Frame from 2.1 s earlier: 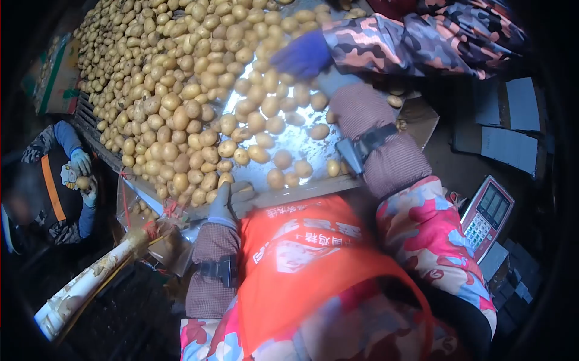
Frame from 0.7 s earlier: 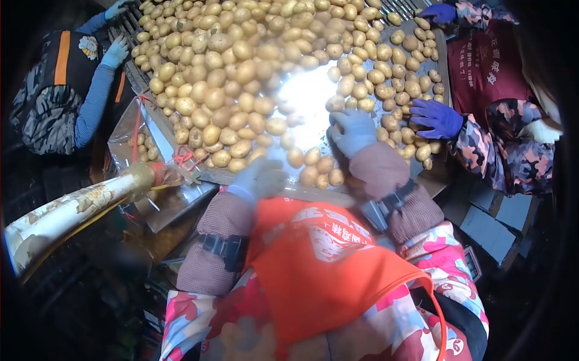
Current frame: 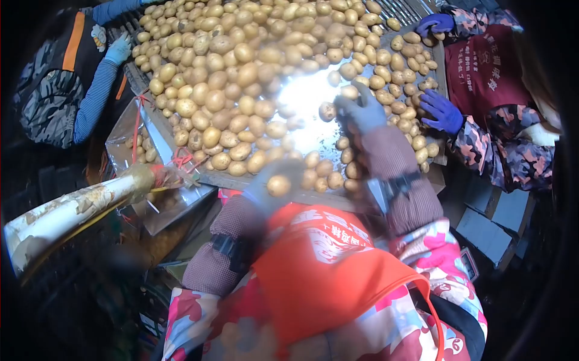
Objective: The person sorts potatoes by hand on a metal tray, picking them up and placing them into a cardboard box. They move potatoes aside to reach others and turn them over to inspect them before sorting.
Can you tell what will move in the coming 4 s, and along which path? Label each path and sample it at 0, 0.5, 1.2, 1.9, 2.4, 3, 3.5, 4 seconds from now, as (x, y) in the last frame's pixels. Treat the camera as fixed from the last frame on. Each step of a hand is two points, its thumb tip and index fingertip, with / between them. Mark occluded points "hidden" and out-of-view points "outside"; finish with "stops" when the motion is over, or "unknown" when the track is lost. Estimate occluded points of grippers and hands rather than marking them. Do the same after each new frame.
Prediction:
round yellow potato: (279, 185) (297, 183) hidden hidden hidden hidden hidden hidden
elongated yellow potato: (349, 93) (311, 158) hidden hidden hidden hidden hidden hidden
oval yellow potato: hidden hidden hidden hidden (411, 132) (297, 198) (276, 190) (291, 184)
left hand: (301, 186)/(300, 162) (320, 184)/(315, 155) (150, 203)/(160, 193) (241, 159)/(260, 163) (241, 158)/(260, 164) (304, 185)/(314, 177) (280, 168)/(292, 169) (309, 181)/(317, 161)
right hand: (342, 101)/(342, 95) (337, 152)/(325, 134) (337, 140)/(344, 125) (343, 175)/(346, 154) (408, 131)/(420, 117) (343, 183)/(344, 170) (337, 149)/(336, 140) (361, 103)/(361, 93)

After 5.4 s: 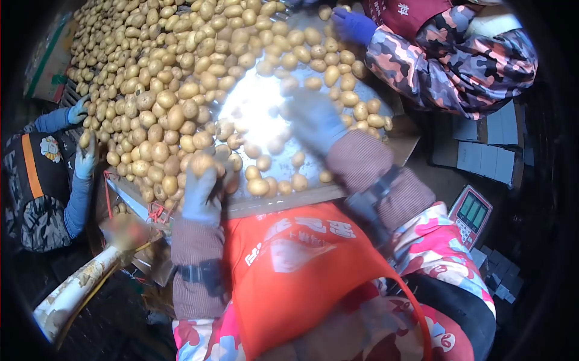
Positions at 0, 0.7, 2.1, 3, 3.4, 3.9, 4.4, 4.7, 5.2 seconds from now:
small potato: hidden hidden hidden hidden (223, 217) (202, 238) hidden hidden hidden
left hand: (212, 169)/(211, 152) (173, 252)/(182, 242) (201, 188)/(220, 185) (211, 188)/(214, 179) (211, 193)/(219, 182) (202, 233)/(205, 222) (189, 268)/(180, 259) (153, 145)/(129, 142) (178, 158)/(157, 148)
right hand: (298, 115)/(294, 108) (358, 155)/(356, 137) (311, 137)/(305, 118) (206, 140)/(199, 135) (233, 132)/(232, 125) (172, 153)/(157, 141) (237, 185)/(218, 178) (290, 188)/(270, 179) (293, 169)/(280, 156)

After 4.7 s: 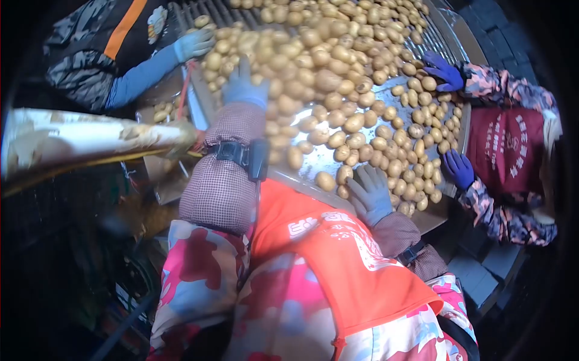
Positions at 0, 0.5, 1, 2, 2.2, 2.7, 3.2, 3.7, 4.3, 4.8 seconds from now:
smooth yellow potato: hidden hidden hidden (309, 182) (293, 199) (230, 224) (231, 222) hidden hidden hidden
left hand: (268, 79)/(245, 59) (285, 107)/(271, 84) (268, 108)/(250, 93) (295, 177)/(304, 174) (298, 179)/(312, 168) (243, 235)/(234, 186) (247, 232)/(230, 186) (138, 229)/(137, 228) (309, 164)/(314, 170) (311, 157)/(318, 166)
right hand: (356, 196)/(350, 179) (368, 183)/(367, 168) (324, 107)/(315, 92) (309, 188)/(303, 162) (337, 190)/(341, 162) (336, 201)/(337, 176) (337, 199)/(340, 173) (336, 193)/(340, 166) (403, 208)/(408, 195) (395, 159)/(402, 144)

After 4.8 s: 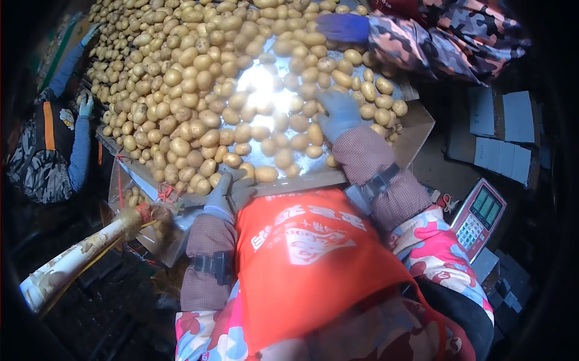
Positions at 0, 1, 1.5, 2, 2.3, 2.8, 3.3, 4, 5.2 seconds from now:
oval golden potato: hidden hidden hidden hidden (233, 170) (209, 202) (215, 213) hidden hidden
left hand: (229, 172)/(245, 171) (167, 233)/(179, 223) (213, 177)/(230, 174) (212, 176)/(227, 172) (229, 175)/(240, 165) (194, 191)/(203, 180) (200, 185)/(210, 172) (188, 225)/(190, 218) (179, 132)/(172, 127)
right hand: (315, 117)/(316, 97) (315, 93)/(322, 71) (278, 153)/(267, 139) (258, 114)/(248, 97) (238, 158)/(230, 146) (214, 122)/(192, 115) (209, 127)/(201, 111) (217, 156)/(191, 151) (279, 158)/(266, 141)

